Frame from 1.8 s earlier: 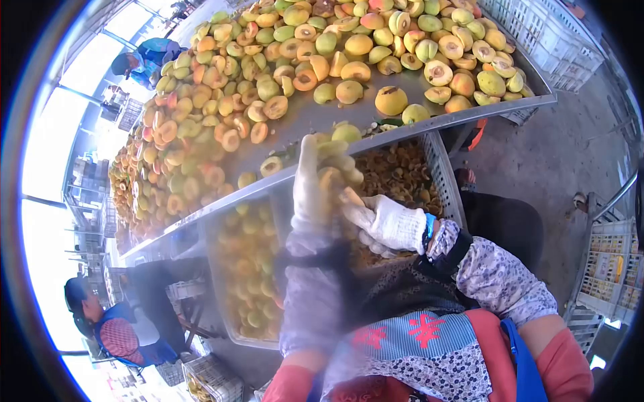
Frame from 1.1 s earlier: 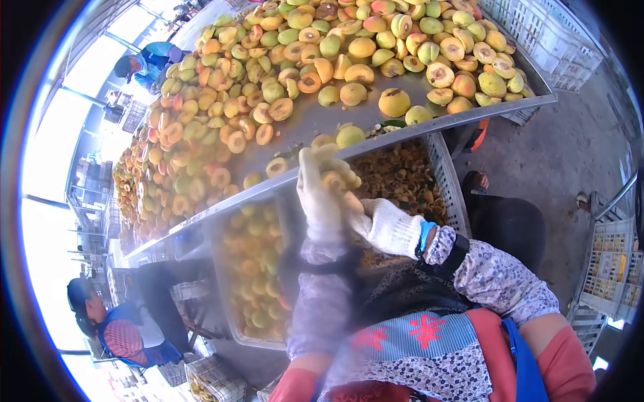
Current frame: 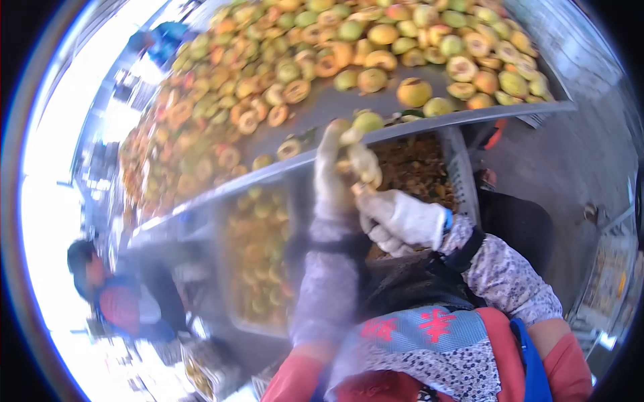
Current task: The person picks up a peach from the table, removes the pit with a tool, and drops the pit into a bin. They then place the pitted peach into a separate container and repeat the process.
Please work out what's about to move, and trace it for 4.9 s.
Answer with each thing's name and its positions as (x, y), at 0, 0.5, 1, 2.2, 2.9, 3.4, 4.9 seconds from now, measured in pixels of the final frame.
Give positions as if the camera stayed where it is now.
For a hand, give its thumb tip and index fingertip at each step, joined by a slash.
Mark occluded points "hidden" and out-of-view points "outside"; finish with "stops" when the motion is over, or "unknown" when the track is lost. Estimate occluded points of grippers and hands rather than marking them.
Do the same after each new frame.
wooden-handled pitting tool: (360, 189) (370, 208) (377, 202) (382, 149) (378, 172) (375, 182) (389, 201)
yellow peach half: (352, 166) (325, 165) hidden hidden hidden hidden hidden
yellow-green peach half: (340, 127) (340, 127) (340, 127) (352, 126) (365, 152) (359, 160) hidden
left hand: (329, 131)/(359, 140) (300, 135)/(317, 132) (264, 245)/(251, 235) (347, 114)/(355, 103) (342, 130)/(363, 130) (335, 132)/(359, 127) (256, 193)/(265, 200)
right hand: (359, 197)/(373, 229) (361, 218)/(371, 219) (378, 213)/(394, 207) (382, 169)/(393, 168) (379, 184)/(394, 186) (367, 196)/(366, 202) (390, 211)/(404, 203)

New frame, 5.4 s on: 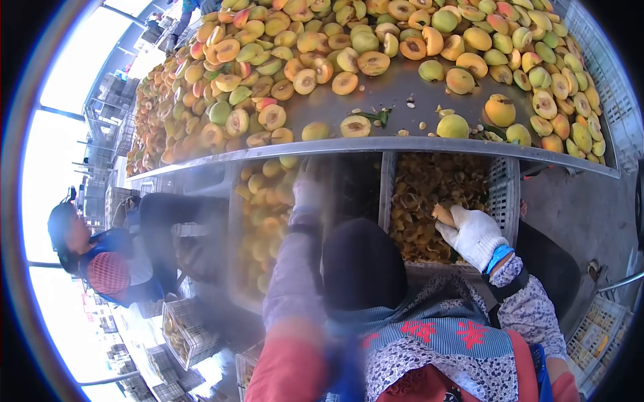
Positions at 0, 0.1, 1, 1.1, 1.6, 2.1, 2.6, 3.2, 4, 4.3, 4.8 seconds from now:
wooden-handled pitting tool: (442, 214) (437, 216) (480, 194) (481, 194) (490, 170) (476, 187) (461, 197) (463, 200) (459, 208) (461, 209) (459, 228)
green peach half: (453, 128) (453, 128) (451, 117) (450, 115) (477, 141) (468, 162) (455, 169) (451, 168) (451, 181) (455, 174) (399, 171)
left hand: (324, 166)/(318, 154) (322, 168)/(318, 158) (461, 126)/(460, 104) (461, 130)/(459, 99) (480, 103)/(495, 119) (484, 135)/(478, 137) (459, 125)/(466, 130) (448, 125)/(466, 142) (448, 126)/(471, 156) (429, 129)/(458, 139) (366, 138)/(392, 141)
right hand: (440, 227)/(455, 223) (436, 228)/(450, 224) (480, 209)/(492, 204) (481, 209)/(493, 204) (486, 187)/(492, 183) (471, 204)/(469, 204) (454, 212)/(445, 217) (453, 215)/(446, 227) (455, 229)/(453, 248) (455, 223)/(454, 215) (458, 242)/(462, 229)

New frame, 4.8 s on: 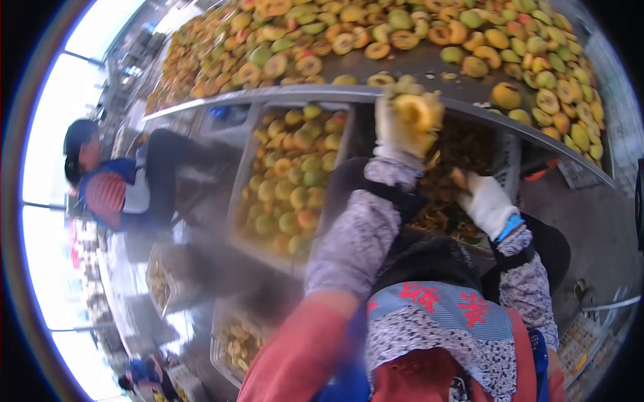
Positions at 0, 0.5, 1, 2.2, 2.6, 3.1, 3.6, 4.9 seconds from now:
wooden-handled pitting tool: (459, 178) (457, 176) (455, 163) (494, 130) (490, 132) (472, 137) (472, 144) (464, 148)
large orange peach half with dark spot: (506, 96) (506, 96) (506, 96) (481, 103) (490, 107) (467, 112) (462, 119) (456, 125)
left hand: (391, 80)/(412, 85) (239, 189)/(235, 183) (297, 142)/(281, 134) (478, 67)/(495, 88) (495, 79)/(496, 81) (464, 72)/(484, 95) (474, 91)/(477, 104) (457, 84)/(480, 112)
right hand: (457, 190)/(461, 181) (453, 185)/(463, 184) (454, 177)/(463, 178) (491, 142)/(497, 147) (483, 140)/(478, 144) (467, 149)/(476, 149) (469, 158)/(479, 160) (460, 164)/(457, 191)

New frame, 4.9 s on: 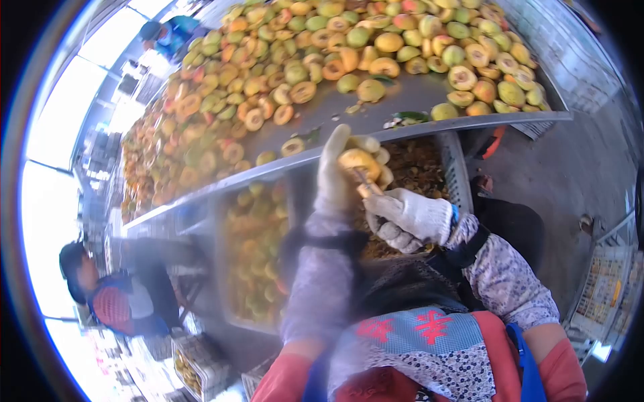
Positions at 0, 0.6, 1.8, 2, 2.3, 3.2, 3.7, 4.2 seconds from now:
wooden-handled pitting tool: (367, 189) (392, 205) (385, 202) (386, 198) (392, 187) (381, 160) (376, 173) hidden
large orange peach half with dark spot: (358, 166) (224, 243) hidden hidden hidden hidden hidden hidden
orange peach half: (383, 67) (383, 67) (383, 67) (383, 67) (393, 67) (362, 144) (361, 158) (359, 163)
left hand: (339, 129)/(371, 145) (206, 235)/(215, 229) (253, 263)/(237, 260) (266, 151)/(258, 141) (403, 67)/(395, 54) (340, 112)/(367, 113) (350, 126)/(367, 138) (344, 122)/(365, 135)
right hand: (367, 208)/(377, 231) (392, 213)/(405, 207) (384, 216)/(396, 206) (386, 210)/(401, 202) (395, 196)/(407, 192) (380, 175)/(393, 171) (378, 184)/(390, 184) unknown

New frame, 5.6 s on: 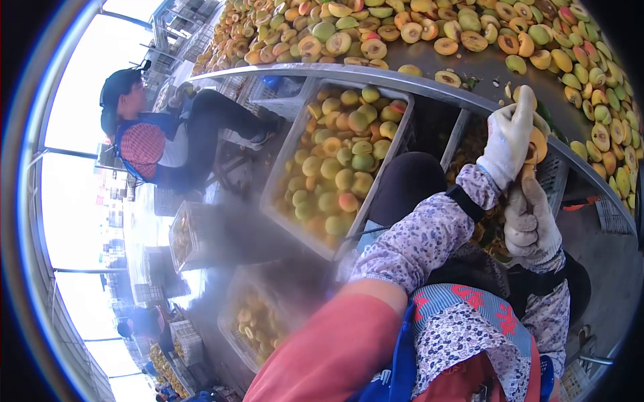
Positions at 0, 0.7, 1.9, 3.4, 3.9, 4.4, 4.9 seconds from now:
wooden-handled pitting tool: (528, 173) (518, 185) (516, 187) (561, 156) (542, 155) (532, 160) (533, 162)
pale yellow peach half: hidden hidden hidden (572, 130) (543, 124) (536, 137) (538, 138)
left hand: (524, 87)/(541, 133) (509, 104)/(532, 131) (338, 137)/(325, 128) (581, 115)/(573, 115) (539, 94)/(542, 102) (533, 98)/(543, 114) (532, 97)/(545, 116)
right hand: (529, 181)/(520, 202) (513, 194)/(510, 219) (511, 198)/(520, 202) (557, 169)/(555, 173) (538, 169)/(539, 178) (528, 170)/(527, 179) (526, 171)/(527, 181)

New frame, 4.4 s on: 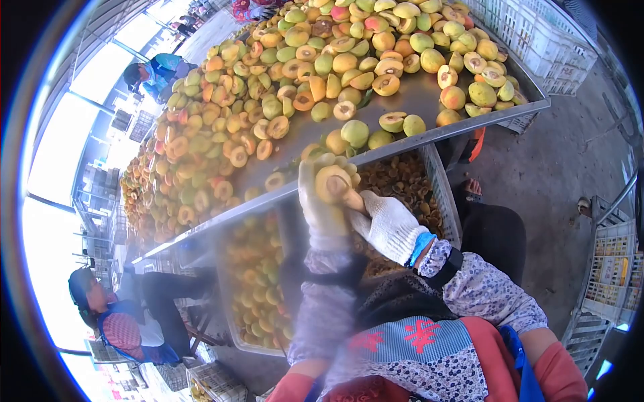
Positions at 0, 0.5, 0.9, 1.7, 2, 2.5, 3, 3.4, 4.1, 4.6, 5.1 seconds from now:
wooden-handled pitting tool: (351, 198) (350, 201) (346, 211) (334, 229) (376, 229) (359, 232) (361, 215) (360, 177) (351, 189) (349, 201) (348, 207)
pale yellow peach half: (333, 184) (328, 189) (329, 196) (320, 211) (250, 216) hidden hidden hidden hidden hidden hidden
pale green peach half: (354, 133) (354, 133) (354, 133) (354, 133) (354, 133) (354, 133) (359, 132) (310, 141) (331, 172) (331, 183) (333, 189)
left hand: (304, 162)/(328, 158) (296, 168)/(323, 164) (297, 175)/(329, 174) (290, 182)/(323, 188) (221, 211)/(236, 199) (261, 296)/(248, 288) (367, 137)/(353, 113) (281, 125)/(313, 123) (297, 155)/(328, 150) (303, 163)/(330, 165) (307, 170)/(336, 175)
right hand: (350, 212)/(363, 213) (346, 217)/(360, 217) (341, 225)/(347, 226) (337, 239)/(354, 259) (375, 238)/(385, 229) (359, 242)/(373, 233) (363, 225)/(377, 219) (357, 195)/(367, 190) (353, 204)/(364, 197) (349, 215)/(363, 208) (349, 218)/(359, 218)

